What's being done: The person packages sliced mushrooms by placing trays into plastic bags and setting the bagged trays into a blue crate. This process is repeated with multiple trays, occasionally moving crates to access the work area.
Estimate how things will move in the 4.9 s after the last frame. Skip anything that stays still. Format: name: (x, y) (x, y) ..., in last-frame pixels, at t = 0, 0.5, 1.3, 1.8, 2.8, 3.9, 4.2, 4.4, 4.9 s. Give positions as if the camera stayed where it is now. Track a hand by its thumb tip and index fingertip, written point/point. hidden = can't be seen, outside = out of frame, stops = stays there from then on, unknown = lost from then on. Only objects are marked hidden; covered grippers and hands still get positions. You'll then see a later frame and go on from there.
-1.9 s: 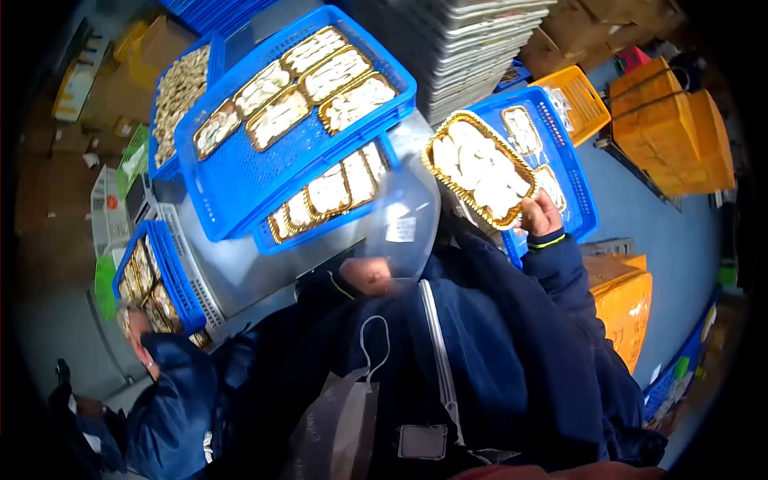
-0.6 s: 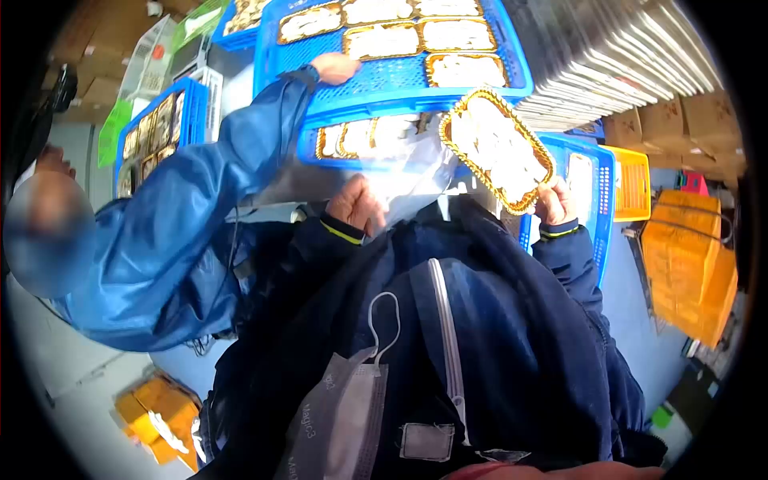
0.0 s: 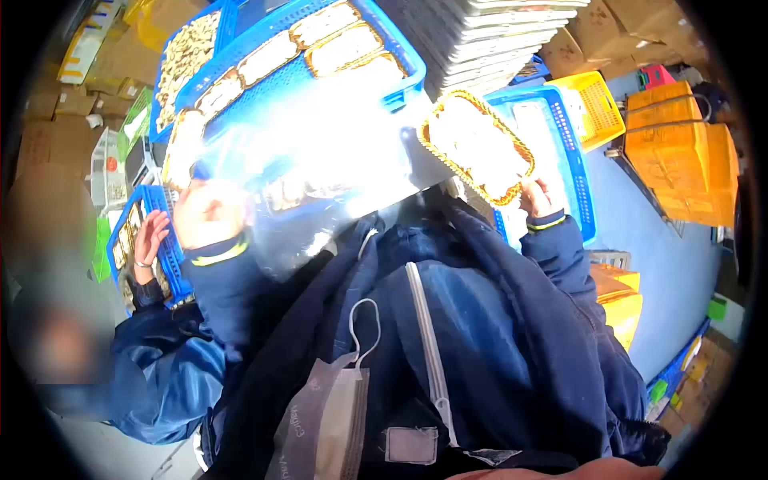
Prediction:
gold tray of sliced mushrooms: (476, 148) (484, 149) (518, 144) (495, 138) (496, 136) (496, 136) (496, 136) (496, 136) (501, 140)
clear plastic bag with label: (294, 174) (338, 137) (467, 145) (454, 140) (461, 125) (483, 126) (483, 93) (478, 93) (470, 100)
left hand: (241, 194)/(236, 200) (343, 149)/(337, 141) (459, 183)/(457, 178) (455, 166)/(448, 165) (471, 152)/(477, 152) (454, 148)/(446, 140) (462, 108)/(461, 108) (457, 102)/(458, 102) (448, 105)/(444, 107)
right hand: (526, 180)/(519, 169) (529, 182)/(521, 176) (533, 172)/(533, 171) (509, 164)/(507, 168) (472, 162)/(481, 140) (513, 137)/(509, 140) (509, 156)/(507, 149) (515, 161)/(519, 159) (518, 161)/(518, 162)

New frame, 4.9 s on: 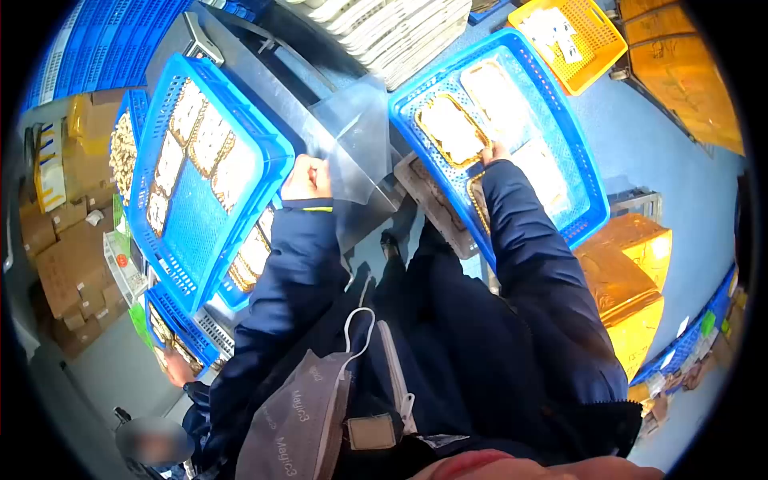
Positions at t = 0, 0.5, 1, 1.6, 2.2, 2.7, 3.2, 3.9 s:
gold tray of sliced mushrooms: (452, 130) (470, 178) (416, 227) (371, 208) (348, 184) (322, 199) (312, 234) (232, 253)
clear plastic bag with label: (354, 138) (376, 133) (358, 149) (297, 185) (300, 214) (286, 219) (284, 248) (215, 273)
left hand: (325, 164)/(319, 172) (348, 152)/(344, 153) (356, 173)/(346, 174) (364, 226)/(362, 227) (392, 271)/(391, 265) (249, 212)/(267, 177) (278, 215)/(303, 176) (241, 260)/(250, 219)
right hand: (484, 148)/(487, 147) (532, 193)/(533, 200) (486, 229)/(490, 234) (439, 224)/(444, 233) (421, 213)/(420, 209) (419, 230)/(418, 216) (421, 245)/(416, 231) (359, 246)/(368, 183)

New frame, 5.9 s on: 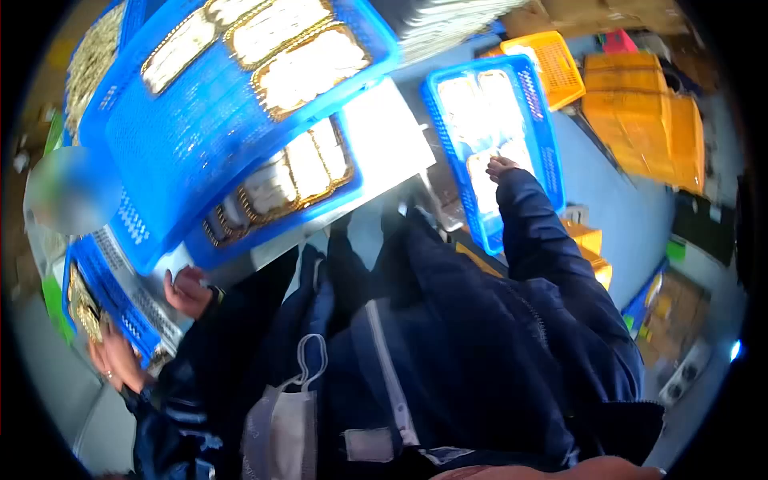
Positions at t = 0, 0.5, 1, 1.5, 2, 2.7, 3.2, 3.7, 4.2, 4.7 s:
gold tray of sliced mushrooms: (502, 103) (502, 103) (502, 103) (532, 106) (519, 100) (488, 131) (517, 160) (512, 133) (489, 126) (458, 128)
clear plastic bag with label: (502, 103) (502, 103) (502, 103) (532, 106) (516, 101) (471, 105) (176, 108) (409, 181) (317, 225) (315, 271)
left hand: (179, 280)/(169, 273) (389, 181)/(393, 174) (471, 137)/(473, 136) (487, 106)/(489, 117) (481, 64)/(489, 65) (381, 73)/(406, 62) (199, 90)/(241, 76) (367, 138)/(372, 130) (183, 152)/(216, 171) (114, 148)/(120, 127)
right hand: (490, 163)/(490, 158) (505, 138)/(498, 140) (512, 130)/(509, 130) (547, 130)/(544, 130) (559, 156)/(555, 146) (537, 162)/(526, 155) (558, 188)/(544, 172) (544, 173)/(534, 169) (532, 159)/(521, 156) (488, 157)/(482, 156)

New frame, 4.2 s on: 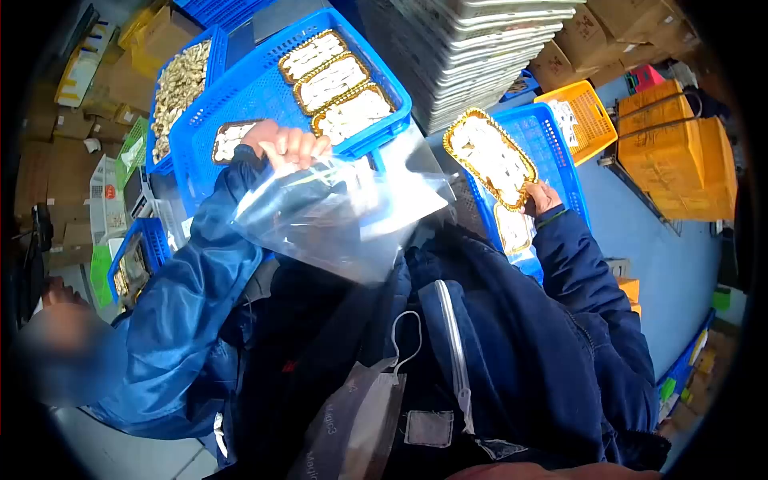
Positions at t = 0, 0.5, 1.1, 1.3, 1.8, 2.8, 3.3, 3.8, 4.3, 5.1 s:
gold tray of sliced mushrooms: (490, 158) (472, 167) (419, 187) (423, 175) (423, 175) (423, 175) (423, 175) (423, 175) (423, 175) (425, 189)
clear plastic bag with label: (342, 216) (344, 277) (340, 266) (336, 261) (440, 169) (473, 159) (453, 157) (446, 189) (400, 178) (378, 194)
left hand: (264, 142)/(281, 155) (209, 144)/(217, 131) (264, 173)/(289, 191) (264, 167)/(288, 184) (296, 154)/(299, 137) (489, 196)/(490, 185) (479, 197)/(480, 191) (471, 213)/(455, 202) (398, 211)/(392, 197) (353, 225)/(353, 211)
right hand: (526, 182)/(520, 183) (498, 190)/(495, 191) (441, 205)/(439, 224) (427, 207)/(417, 231) (499, 173)/(507, 183) (494, 201)/(497, 184) (478, 205)/(485, 185) (482, 197)/(474, 198) (457, 218)/(450, 215) (455, 200)/(456, 195)

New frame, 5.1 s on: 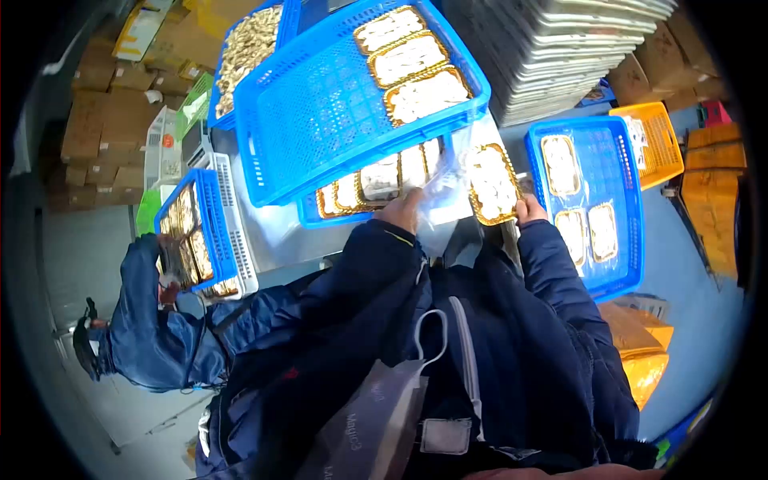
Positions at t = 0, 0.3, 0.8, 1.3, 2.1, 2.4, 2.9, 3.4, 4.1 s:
gold tray of sliced mushrooms: (492, 184) (531, 200) (561, 263) (556, 272) (549, 258) (559, 241) (563, 195) (571, 190) (560, 193)
clear plastic bag with label: (444, 180) (469, 197) (553, 142) (576, 179) (585, 187) (568, 173) (574, 166) (573, 171) (564, 189)
left hand: (414, 208)/(416, 194) (434, 199)/(432, 198) (532, 184)/(529, 174) (537, 218)/(540, 209) (539, 210)/(538, 206) (534, 221)/(531, 222) (550, 247)/(553, 247) (532, 187)/(514, 150) (531, 170)/(554, 174)
right hand: (520, 200)/(522, 195) (563, 222)/(563, 220) (600, 294)/(595, 289) (589, 293)/(583, 288) (580, 279)/(576, 275) (578, 273)/(574, 267) (570, 242)/(567, 241) (582, 241)/(583, 234) (569, 244)/(575, 241)

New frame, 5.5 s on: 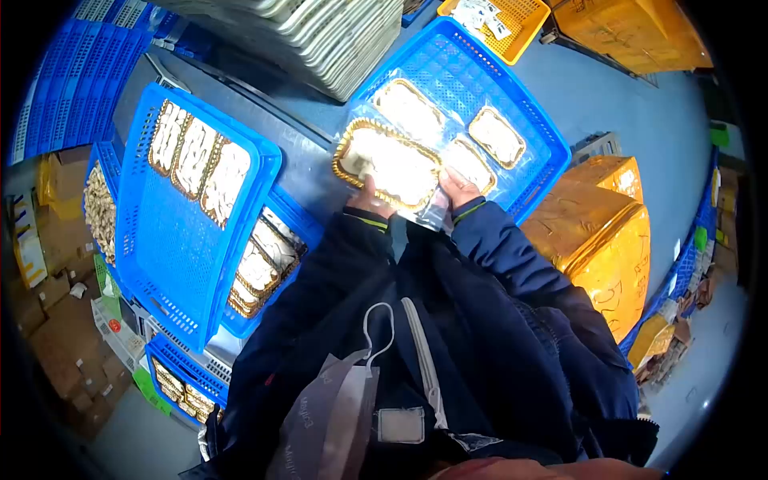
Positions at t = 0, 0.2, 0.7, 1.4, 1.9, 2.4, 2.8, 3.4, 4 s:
gold tray of sliced mushrooms: (388, 164) (403, 133) (408, 112) stops
clear plastic bag with label: (388, 164) (403, 133) (408, 112) stops
gold tray of sliced mushrooms: (497, 137) (497, 137) (497, 137) (497, 137) (497, 137) (495, 133) (507, 126) (524, 108) (394, 209)
clear plastic bag with label: (498, 139) (498, 139) (498, 139) (498, 139) (498, 139) (495, 133) (507, 127) (519, 103) (259, 277)
left hand: (372, 179)/(381, 170) (364, 181)/(371, 169) (360, 209)/(365, 199) (358, 207)/(364, 200) (381, 202)/(387, 196) (423, 180)/(426, 177) (471, 111)/(461, 100) (476, 94)/(476, 96) (220, 308)/(224, 302)
right hand: (442, 175)/(439, 167) (447, 150)/(441, 148) (439, 127)/(439, 128) (513, 165)/(513, 163) (525, 169)/(523, 166) (509, 161)/(509, 161) (519, 158)/(520, 158) (553, 140)/(553, 140) (459, 187)/(464, 190)

